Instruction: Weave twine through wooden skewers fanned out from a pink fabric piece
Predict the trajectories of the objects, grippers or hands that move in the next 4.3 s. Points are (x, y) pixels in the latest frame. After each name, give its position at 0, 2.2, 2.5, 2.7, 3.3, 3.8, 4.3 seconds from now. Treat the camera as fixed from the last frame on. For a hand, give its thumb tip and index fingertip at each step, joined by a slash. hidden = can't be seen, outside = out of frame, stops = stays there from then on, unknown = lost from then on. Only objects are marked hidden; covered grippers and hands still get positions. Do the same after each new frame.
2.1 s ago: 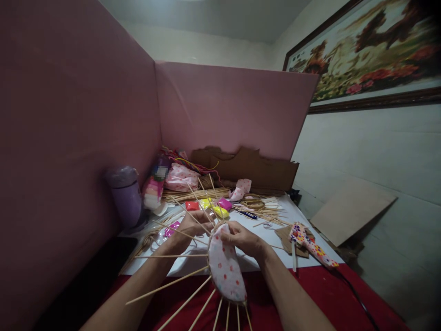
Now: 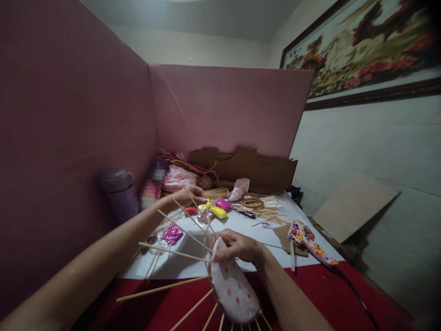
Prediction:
pink dotted fabric piece with fanned wooden skewers: (232, 283) (225, 199) (227, 200) (227, 198) (211, 198) (196, 199) (190, 202)
strand of jute twine: (205, 200) hidden (224, 231) (231, 221) (228, 219) (227, 218) (218, 219)
right hand: (217, 261)/(214, 254) (238, 201)/(242, 202) (240, 199)/(240, 200) (239, 201)/(239, 198) (224, 208)/(222, 208) (230, 209)/(232, 222) (217, 217)/(218, 223)

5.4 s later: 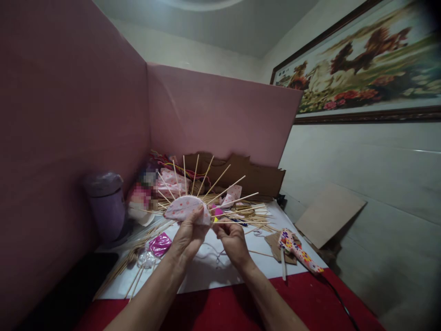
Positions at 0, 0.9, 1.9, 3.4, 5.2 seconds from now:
pink dotted fabric piece with fanned wooden skewers: (187, 209) (193, 209) (199, 209) (198, 209) (214, 220)
small ball of jute twine: (132, 258) hidden (208, 265) (226, 267) (240, 273)
strand of jute twine: (215, 228) (255, 239) (241, 233) (272, 222) (232, 209)
left hand: (203, 209)/(201, 205) (209, 214)/(205, 208) (211, 214)/(210, 209) (214, 217)/(212, 213) (226, 230)/(227, 226)
right hand: (214, 224)/(214, 231) (255, 238)/(256, 241) (242, 232)/(241, 235) (270, 219)/(274, 222) (228, 208)/(227, 212)

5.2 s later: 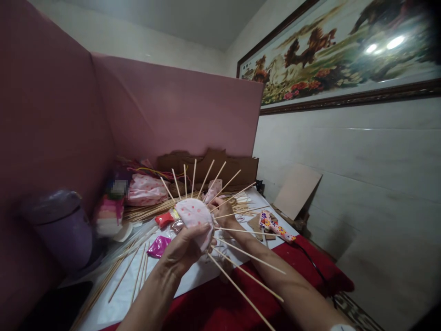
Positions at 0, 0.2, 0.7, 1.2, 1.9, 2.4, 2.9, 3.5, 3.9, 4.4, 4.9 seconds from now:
pink dotted fabric piece with fanned wooden skewers: (196, 220) (192, 217) (187, 216) (194, 220) (200, 226) (202, 226) (202, 225) (197, 225) (199, 227) (201, 231) (203, 236)
small ball of jute twine: (226, 264) (226, 264) (242, 252) (252, 245) hidden hidden (250, 245) (255, 245) (257, 224) (252, 227) (248, 229)
strand of jute twine: (214, 204) (217, 203) (251, 194) (240, 195) (213, 206) (214, 205) (222, 200) (249, 189) (252, 179) (215, 206) (209, 209)
left hand: (209, 226)/(210, 223) (207, 226)/(206, 220) (201, 224)/(199, 216) (204, 230)/(204, 224) (209, 221)/(213, 222) (210, 223)/(215, 223) (212, 226)/(215, 221) (207, 225)/(207, 218) (209, 229)/(210, 221) (203, 218)/(210, 222) (207, 226)/(209, 221)
right hand: (210, 204)/(210, 208) (217, 200)/(218, 204) (252, 194)/(252, 196) (240, 194)/(239, 198) (211, 202)/(210, 207) (212, 205)/(211, 209) (225, 194)/(225, 189) (249, 186)/(254, 194) (253, 181)/(254, 178) (214, 205)/(214, 206) (209, 210)/(209, 212)

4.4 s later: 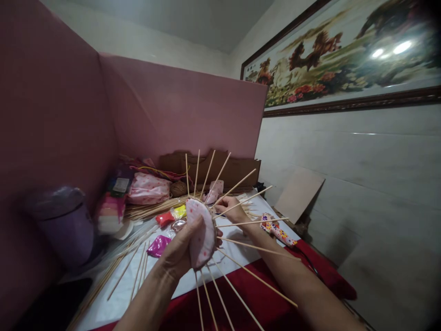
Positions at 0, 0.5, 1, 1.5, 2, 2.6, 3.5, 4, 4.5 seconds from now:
pink dotted fabric piece with fanned wooden skewers: (201, 232) (204, 237) (199, 236) (201, 239) (203, 241) (203, 244) (199, 242) (204, 248) (207, 252)
small ball of jute twine: (253, 229) (249, 231) (245, 233) (251, 229) (258, 225) (244, 231) (242, 222) (241, 218) hidden
strand of jute twine: (216, 207) (209, 210) (233, 195) (250, 181) (246, 176) (227, 192) (256, 172) (227, 186) (209, 194)
left hand: (203, 219)/(211, 223) (208, 226)/(210, 222) (205, 226)/(210, 221) (208, 230)/(212, 224) (208, 233)/(213, 225) (210, 235)/(213, 227) (206, 230)/(207, 225) (212, 241)/(215, 233) (215, 243)/(220, 234)
right hand: (215, 206)/(215, 207) (209, 211)/(209, 213) (231, 197)/(236, 200) (248, 181)/(253, 184) (247, 174)/(252, 180) (226, 189)/(233, 196) (257, 168)/(260, 174) (227, 183)/(232, 189) (210, 190)/(214, 195)

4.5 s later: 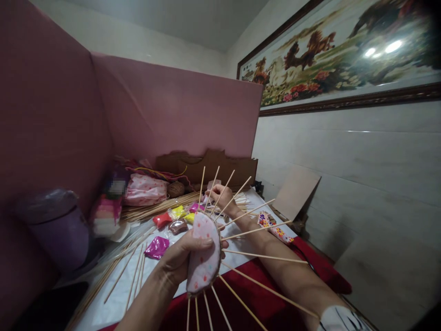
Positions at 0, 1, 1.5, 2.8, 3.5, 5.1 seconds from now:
pink dotted fabric piece with fanned wooden skewers: (204, 252) (204, 250) (204, 253) (201, 259) (202, 266) (201, 260)
strand of jute twine: (207, 194) (230, 188) (206, 206) (213, 194) (234, 171) hidden
left hand: (212, 243)/(218, 234) (211, 241)/(216, 232) (212, 246)/(217, 235) (210, 234)/(212, 232) (219, 244)/(218, 238) (200, 216)/(205, 218)
right hand: (207, 191)/(212, 195) (229, 187)/(234, 191) (199, 211)/(206, 214) (211, 193)/(217, 197) (233, 171)/(236, 169) unknown

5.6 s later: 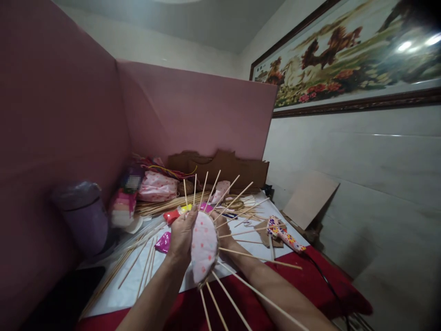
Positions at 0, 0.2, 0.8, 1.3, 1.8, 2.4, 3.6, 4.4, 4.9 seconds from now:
pink dotted fabric piece with fanned wooden skewers: (204, 245) (192, 219) (224, 207) (226, 204) (228, 203) (229, 203) (241, 191) (219, 203) (221, 199)
strand of jute twine: hidden hidden (203, 222) (205, 221) (207, 218) (207, 220) (201, 216) (193, 215) (194, 213)
left hand: (198, 207)/(198, 214) (175, 204)/(175, 211) (209, 218)/(210, 214) (207, 219)/(209, 219) (209, 218)/(212, 221) (210, 219)/(211, 225) (205, 215)/(204, 217) (201, 211)/(200, 213) (199, 212)/(196, 215)

